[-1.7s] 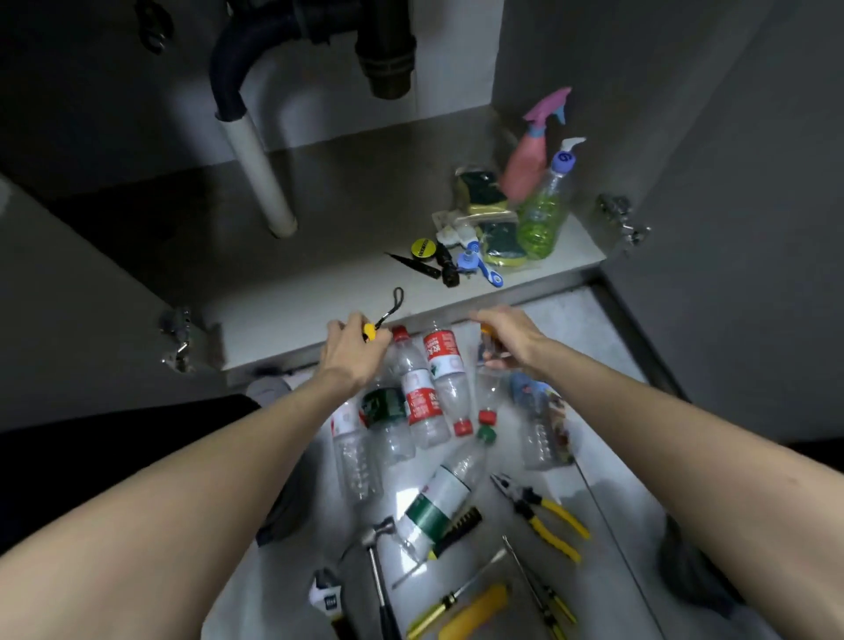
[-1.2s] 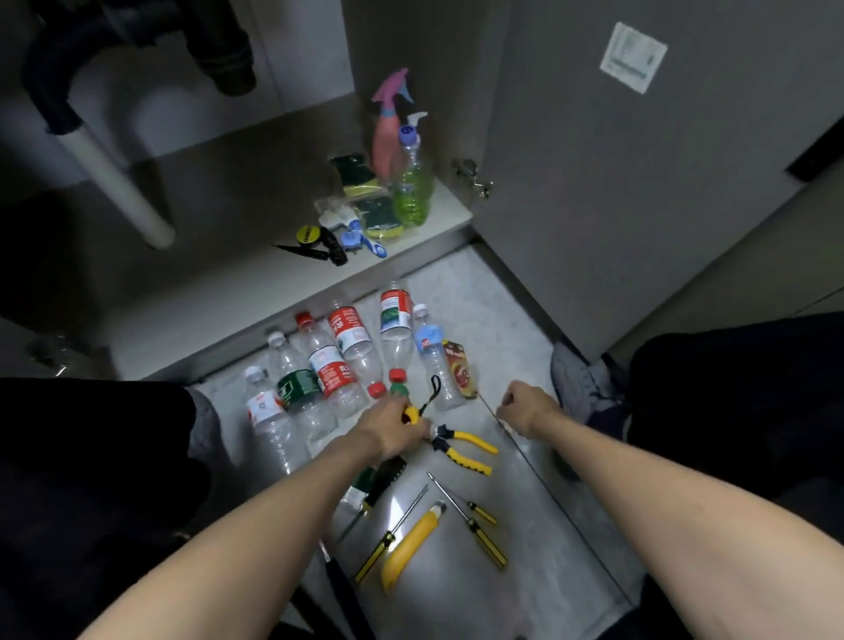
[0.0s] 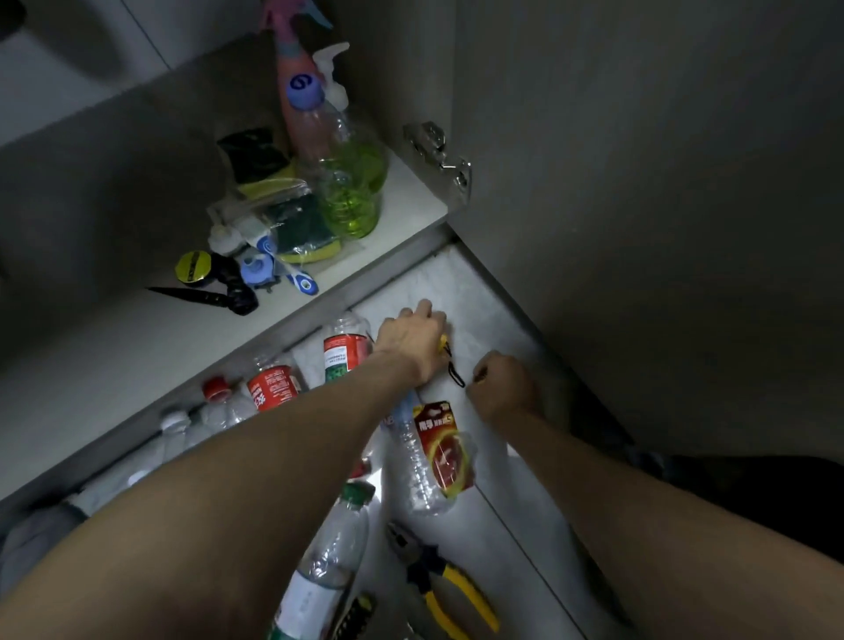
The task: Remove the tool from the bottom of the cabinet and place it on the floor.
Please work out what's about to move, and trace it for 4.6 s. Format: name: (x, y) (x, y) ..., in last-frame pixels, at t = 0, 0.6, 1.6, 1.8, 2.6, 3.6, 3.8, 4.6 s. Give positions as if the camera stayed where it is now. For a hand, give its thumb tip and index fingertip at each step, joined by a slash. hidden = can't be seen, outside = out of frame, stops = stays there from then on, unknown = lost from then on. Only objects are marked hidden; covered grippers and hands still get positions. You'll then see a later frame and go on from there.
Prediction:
yellow tape measure: (443, 344) (417, 353) stops
pink spray bottle: (295, 77) (295, 77) (302, 86) (310, 96) (101, 279) (32, 533) (50, 537) (50, 537)
purple-capped bottle of green liquid: (336, 172) (336, 172) (348, 180) (377, 195) (401, 297) (408, 290) stops
left hand: (445, 353)/(438, 322) (383, 337)/(381, 328) (275, 22)/(264, 3) (306, 25)/outside outside outside outside (257, 171)/(251, 138)
right hand: (473, 382)/(478, 373) (458, 380)/(461, 363) (313, 121)/(353, 107) (351, 128)/(383, 125) (366, 262)/(386, 234) (285, 283)/(301, 266) (294, 268)/(304, 267) (291, 264)/(308, 229)

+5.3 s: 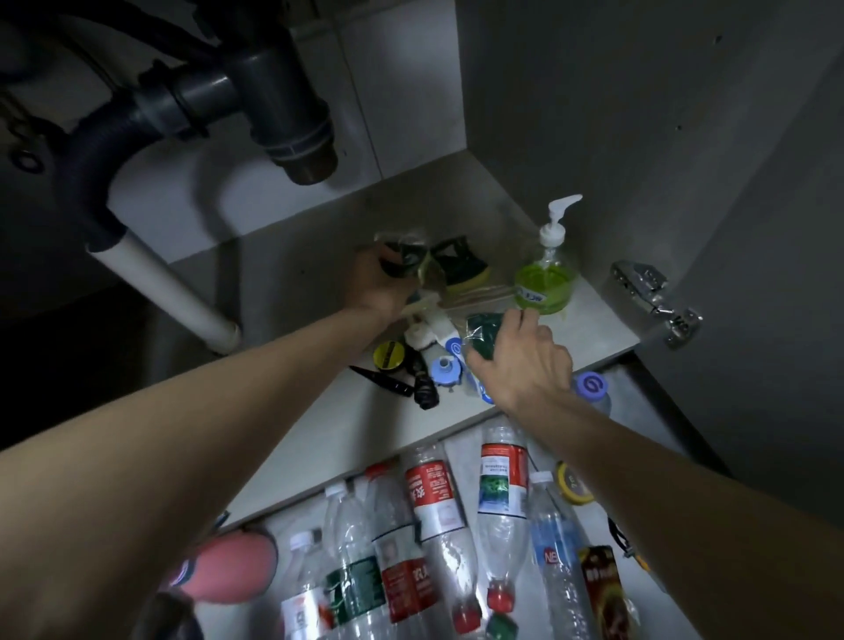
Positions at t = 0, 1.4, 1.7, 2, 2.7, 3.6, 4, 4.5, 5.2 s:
wrapped green and yellow sponge: (485, 334) outside outside outside stops
wrapped green and yellow sponge: (409, 264) outside outside stops
thin black tester screwdriver: (384, 380) hidden hidden hidden (393, 393) (320, 504) outside outside outside
small black tool: (421, 379) (421, 379) (421, 379) (421, 379) (421, 379) (391, 411) (447, 522) outside outside
left hand: (411, 279)/(401, 267) outside outside outside (386, 400)/(392, 378) (331, 527)/(316, 492) outside outside outside
right hand: (465, 345)/(509, 324) outside outside outside (468, 378)/(458, 354) (416, 448)/(396, 401) (465, 574)/(466, 547) outside outside

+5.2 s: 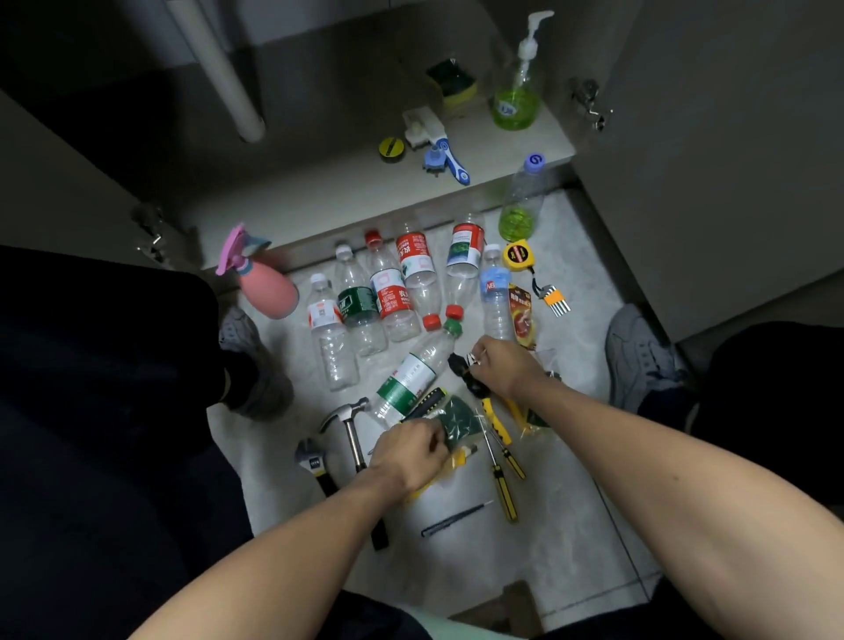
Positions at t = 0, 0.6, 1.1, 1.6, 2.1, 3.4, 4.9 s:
yellow-labelled tape roll: (392, 148) (392, 148) (397, 150) (366, 183) (377, 378) (380, 364) (380, 364)
small blue round fitting: (435, 160) (435, 160) (431, 160) (418, 166) (425, 259) (473, 329) (473, 329)
small white round fitting: (417, 136) (417, 136) (417, 136) (417, 136) (417, 136) (419, 133) (312, 384)
blue and white scrub brush: (442, 145) (442, 145) (442, 145) (442, 145) (442, 145) (441, 148) (436, 371)
left hand: (442, 442)/(438, 445) (405, 231)/(402, 240) (402, 165)/(398, 141) (383, 181)/(368, 170) (385, 381)/(382, 361) (425, 147)/(418, 125) (325, 396)/(313, 382)
right hand: (475, 366)/(478, 356) (460, 183)/(455, 178) (430, 165)/(428, 138) (408, 169)/(417, 151) (414, 267)/(422, 259) (451, 167)/(465, 144) (432, 390)/(455, 402)

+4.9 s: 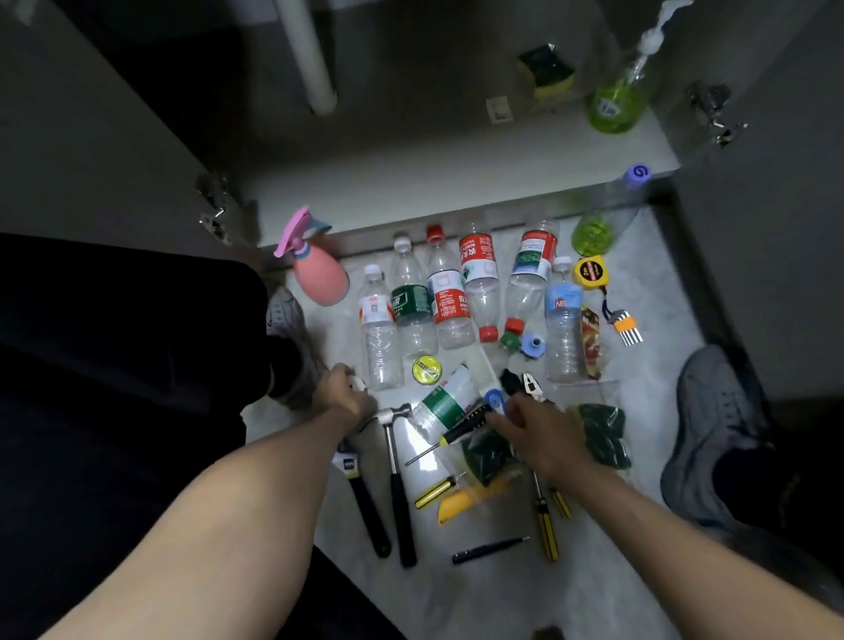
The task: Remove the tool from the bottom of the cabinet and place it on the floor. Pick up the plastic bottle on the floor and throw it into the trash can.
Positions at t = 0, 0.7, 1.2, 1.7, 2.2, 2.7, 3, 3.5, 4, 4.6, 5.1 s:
green soap pump bottle: (618, 99) (618, 99) (618, 99) (617, 97) (622, 99) (692, 146) (659, 263) (641, 281) stops
wrapped green and yellow sponge: (547, 69) (547, 69) (547, 69) (554, 61) (554, 84) (538, 198) (516, 285) (439, 323) (345, 426) (360, 444) (360, 444)
blue and white scrub brush: (491, 389) (435, 496) stops
left hand: (368, 397)/(356, 379) (416, 366)/(404, 376) (498, 200)/(487, 205) (565, 95)/(562, 63) (551, 121)/(545, 117) (548, 236)/(526, 231) (529, 324)/(512, 318) (460, 354)/(450, 348) (394, 438)/(374, 439) (391, 336)/(363, 321) (394, 343)/(354, 333)
right hand: (489, 413)/(512, 430) (473, 430)/(472, 436) (658, 147)/(657, 135) (625, 63)/(669, 37) (637, 57)/(663, 44) (750, 96)/(780, 100) (676, 233)/(697, 223) (654, 282)/(680, 283) (537, 336)/(534, 329) (484, 397)/(455, 374) (478, 400)/(455, 357)

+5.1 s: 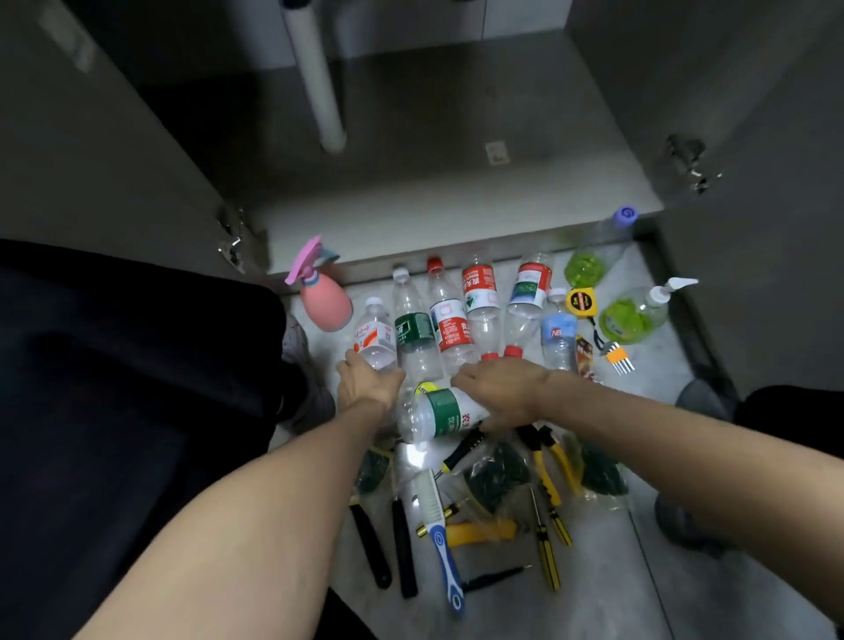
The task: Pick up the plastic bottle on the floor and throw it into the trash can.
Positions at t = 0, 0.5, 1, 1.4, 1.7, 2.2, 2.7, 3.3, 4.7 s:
clear bottle with white and orange label: (376, 346) (424, 210) outside outside outside outside outside hidden hidden
green-capped bottle with green and white label: (455, 409) (550, 251) outside outside outside outside hidden hidden hidden
white-capped bottle with dark green label: (414, 329) (414, 329) (414, 329) (414, 329) (414, 329) (414, 329) (414, 329) (414, 329) (396, 336)
red-capped bottle with red and white label: (450, 323) (450, 323) (450, 323) (450, 323) (450, 323) (450, 323) (450, 323) (450, 323) (433, 331)
left hand: (399, 368)/(359, 358) (464, 237)/(414, 231) outside outside outside outside outside (500, 188)/(487, 192) (411, 351)/(387, 360)
right hand: (480, 425)/(457, 383) (568, 301)/(570, 240) outside outside outside outside outside (641, 117)/(632, 134) (425, 363)/(459, 312)

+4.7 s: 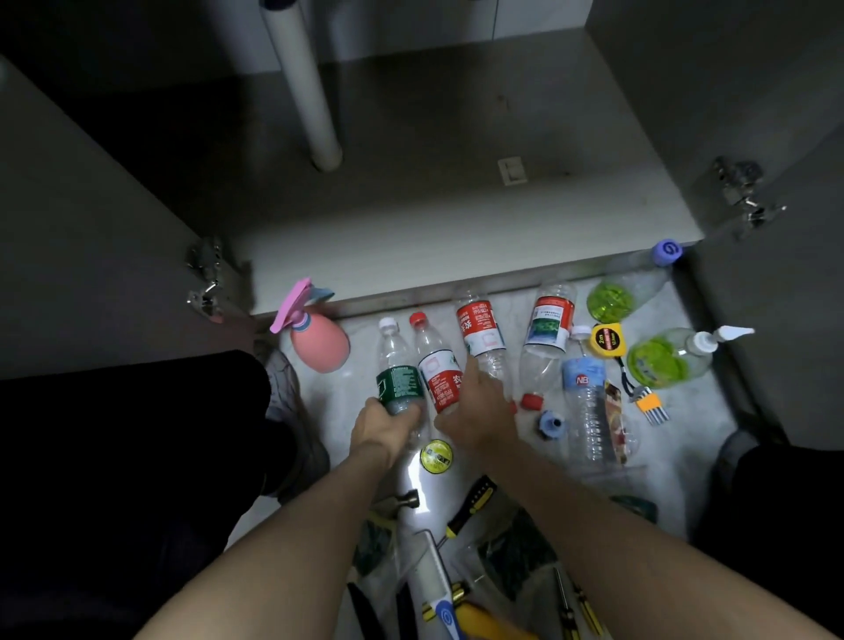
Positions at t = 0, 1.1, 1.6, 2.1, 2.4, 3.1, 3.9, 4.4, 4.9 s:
white-capped bottle with dark green label: (400, 384) hidden hidden hidden outside outside hidden hidden hidden
red-capped bottle with red and white label: (442, 377) outside hidden hidden hidden outside hidden hidden hidden
left hand: (417, 404)/(390, 411) outside/(680, 217) unknown
right hand: (434, 418)/(472, 357) outside unknown

